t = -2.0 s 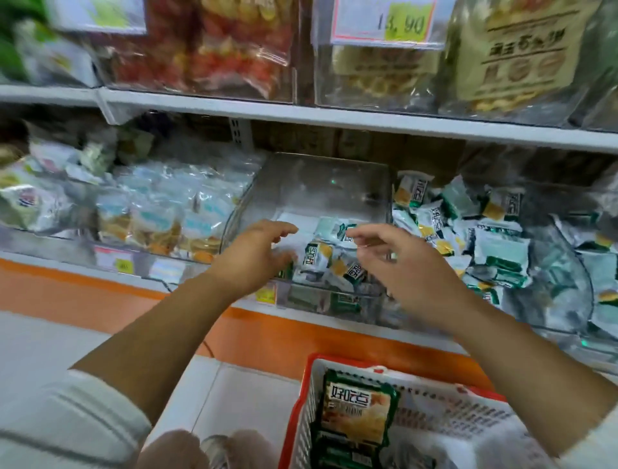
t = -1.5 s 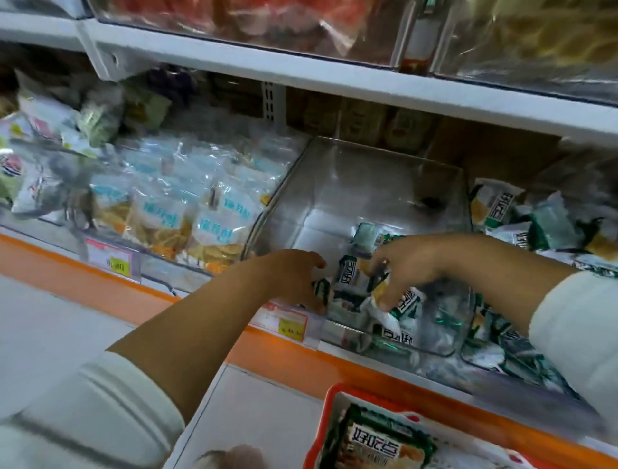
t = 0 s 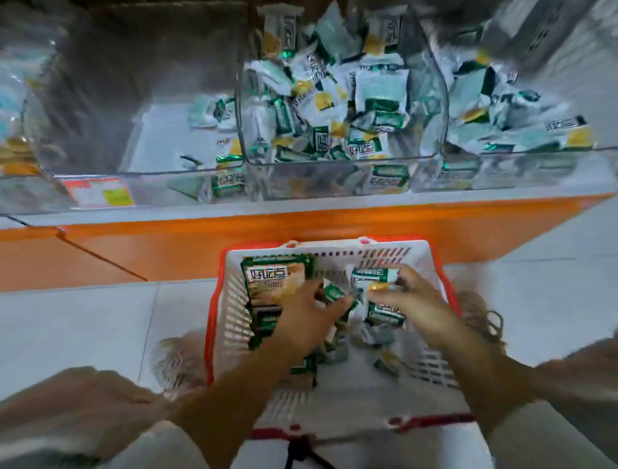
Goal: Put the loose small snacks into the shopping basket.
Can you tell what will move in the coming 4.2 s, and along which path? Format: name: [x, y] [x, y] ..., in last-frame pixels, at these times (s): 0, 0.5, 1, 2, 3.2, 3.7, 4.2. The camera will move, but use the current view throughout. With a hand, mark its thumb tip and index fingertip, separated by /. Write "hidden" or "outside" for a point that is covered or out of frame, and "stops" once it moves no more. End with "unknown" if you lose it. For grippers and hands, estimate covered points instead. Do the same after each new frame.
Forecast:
bunch of green-white snack packets: [335, 300] [334, 326] hidden hidden hidden hidden hidden
bunch of green-white snack packets: [379, 293] [372, 336] hidden hidden hidden hidden hidden
bunch of green-white snack packets: [193, 169] [193, 169] [193, 169] [192, 167] [148, 144] [341, 318] [347, 304]
bunch of green-white snack packets: [212, 111] [212, 111] [212, 111] [222, 115] [226, 114] [372, 315] [381, 313]
left hand: [348, 293]/[327, 278] [349, 343]/[339, 336] [294, 264]/[304, 255] [191, 175]/[199, 151] [168, 141]/[159, 117] [352, 322]/[338, 312] [341, 311]/[338, 295]
right hand: [356, 293]/[373, 274] [376, 354]/[374, 340] [359, 270]/[351, 266] [233, 116]/[194, 96] [191, 138]/[179, 66] [358, 336]/[370, 309] [373, 327]/[387, 308]

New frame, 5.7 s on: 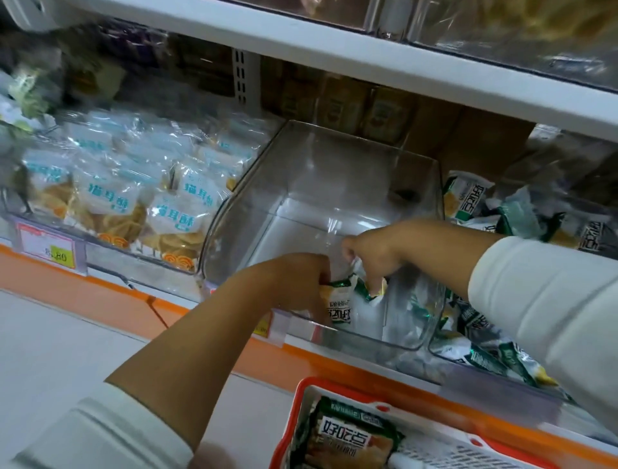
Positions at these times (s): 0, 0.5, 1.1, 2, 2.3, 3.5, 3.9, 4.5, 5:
green-white snack packet: [338, 302] [409, 312] outside hidden hidden hidden hidden hidden hidden
green-white snack packet: [369, 280] [514, 291] outside hidden hidden hidden hidden hidden hidden
bunch of green-white snack packets: hidden hidden [509, 293] [509, 293] [508, 289] [596, 382] outside outside hidden
bunch of green-white snack packets: [564, 290] [564, 290] [564, 290] [564, 290] [561, 289] outside outside outside hidden
left hand: [327, 318]/[326, 285] [420, 360]/[410, 321] outside [605, 401]/[606, 372] [498, 320]/[493, 272] [606, 377]/[594, 368] outside outside [592, 385]/outside
right hand: [371, 296]/[345, 260] [457, 295]/[470, 259] outside outside [555, 329]/[598, 275] outside outside outside outside

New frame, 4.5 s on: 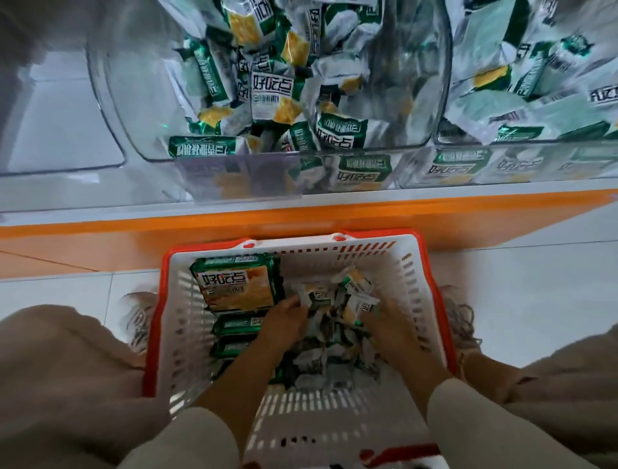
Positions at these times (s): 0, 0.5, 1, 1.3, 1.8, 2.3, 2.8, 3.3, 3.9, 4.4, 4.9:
green-white snack packet: hidden hidden hidden [215, 22] [125, 1] [166, 135] [325, 352] hidden hidden hidden hidden
bunch of green-white snack packets: outside outside outside outside [264, 19] outside [361, 342] hidden hidden hidden hidden
bunch of green-white snack packets: hidden hidden hidden hidden hidden hidden hidden hidden [241, 57] [243, 64] [188, 44]
green-white snack packet: hidden hidden hidden hidden hidden hidden hidden hidden [275, 102] [287, 105] [286, 94]
left hand: [305, 306]/[311, 304] [211, 105]/[210, 41] [214, 37]/outside [219, 38]/[213, 18] outside [125, 115]/[141, 97] [325, 348]/[328, 351] [305, 276]/[316, 267] [253, 85]/[219, 13] [227, 84]/[220, 65] [177, 51]/outside
right hand: [358, 312]/[361, 298] [332, 191]/[319, 174] [279, 3]/outside outside [267, 60]/outside [236, 43]/outside [343, 367]/[352, 335] [363, 272]/[351, 264] [255, 124]/[262, 5] [264, 130]/[288, 49] [270, 123]/[277, 68]

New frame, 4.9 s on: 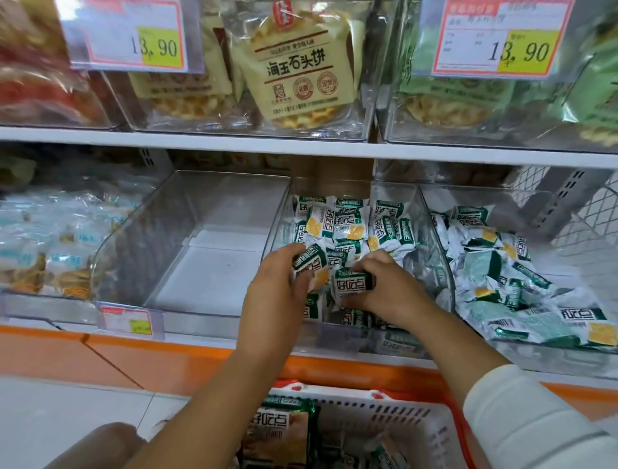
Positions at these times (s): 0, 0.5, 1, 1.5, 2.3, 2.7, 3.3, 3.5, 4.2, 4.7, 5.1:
bunch of green-white snack packets: [313, 265] [290, 299] outside [339, 467] hidden hidden hidden hidden hidden hidden hidden
green-white snack packet: [351, 283] [355, 275] outside outside hidden hidden hidden hidden hidden hidden hidden
green-white snack packet: hidden hidden [296, 296] [296, 296] [316, 302] [308, 289] outside outside hidden hidden hidden
bunch of green-white snack packets: hidden hidden hidden hidden [355, 307] [360, 303] outside outside hidden hidden hidden
bunch of green-white snack packets: hidden hidden hidden hidden hidden hidden hidden hidden [344, 285] [347, 281] [360, 270]
left hand: [307, 268]/[303, 242] [286, 293]/[280, 277] [338, 464]/[331, 451] outside/[328, 451] [315, 306]/[327, 276] [310, 288]/[315, 278] [336, 464]/[338, 466] outside [325, 269]/[330, 243] [327, 263]/[311, 254] [319, 268]/[315, 276]
right hand: [340, 300]/[347, 268] [342, 292]/[355, 257] outside outside [355, 321]/[349, 291] [357, 296]/[357, 285] outside outside [370, 279]/[360, 267] [345, 292]/[352, 269] [354, 278]/[364, 265]

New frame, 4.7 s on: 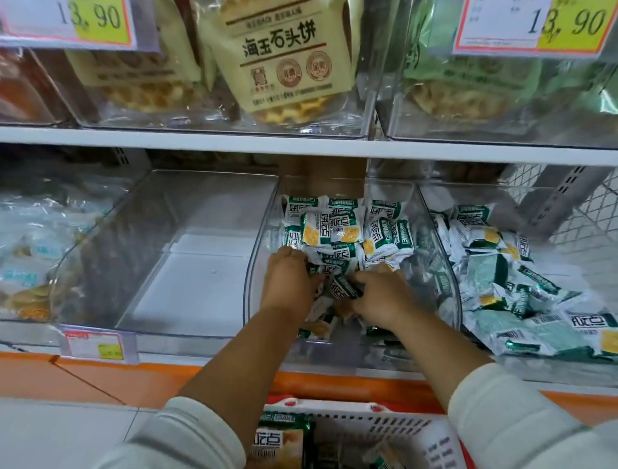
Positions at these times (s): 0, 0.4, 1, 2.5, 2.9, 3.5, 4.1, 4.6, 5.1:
bunch of green-white snack packets: [317, 276] [321, 265] outside hidden hidden hidden hidden hidden hidden
bunch of green-white snack packets: [343, 287] [357, 276] outside hidden hidden hidden hidden hidden hidden
bunch of green-white snack packets: hidden hidden [347, 267] [340, 252] [338, 251] [365, 284] outside hidden hidden
bunch of green-white snack packets: [388, 237] [388, 237] [388, 237] [374, 235] [380, 239] [421, 284] outside hidden hidden
left hand: [320, 269]/[303, 260] [312, 276]/[308, 285] outside [337, 265]/[322, 247] [347, 259]/[322, 268] [355, 284]/[345, 261] outside [369, 451]/[375, 429] [398, 318]/[403, 292]
right hand: [341, 301]/[347, 274] [350, 286]/[360, 270] outside [362, 243]/[378, 221] [360, 243]/[384, 232] [394, 290]/[408, 268] outside outside [521, 318]/[520, 281]

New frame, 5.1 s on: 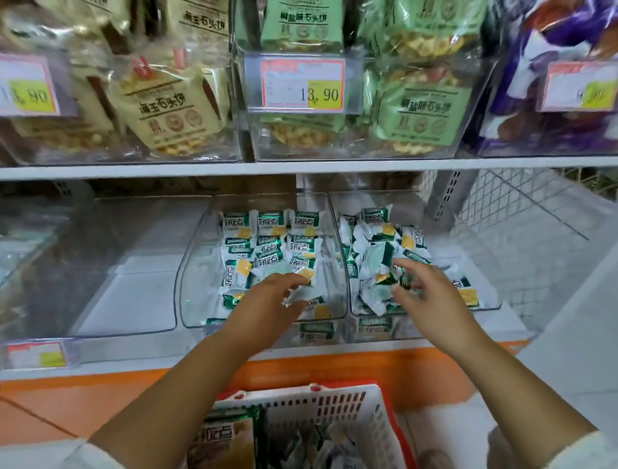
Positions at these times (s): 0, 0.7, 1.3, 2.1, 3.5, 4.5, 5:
green-white snack packet: [316, 308] [314, 308] [296, 272] outside hidden hidden hidden
bunch of green-white snack packets: [379, 266] [372, 268] [380, 256] outside hidden hidden hidden
bunch of green-white snack packets: hidden hidden hidden [242, 294] [255, 292] [291, 462] hidden
bunch of green-white snack packets: hidden hidden hidden [277, 274] [280, 278] [342, 463] hidden
left hand: [306, 297]/[310, 277] [315, 314]/[312, 293] [306, 285]/[293, 260] outside [254, 296]/[257, 284] [295, 461]/[289, 435] [240, 299]/[245, 276]
right hand: [391, 284]/[391, 258] [363, 275]/[358, 247] [367, 265]/[374, 230] outside [274, 294]/[272, 261] outside/[343, 444] [269, 277]/[257, 268]

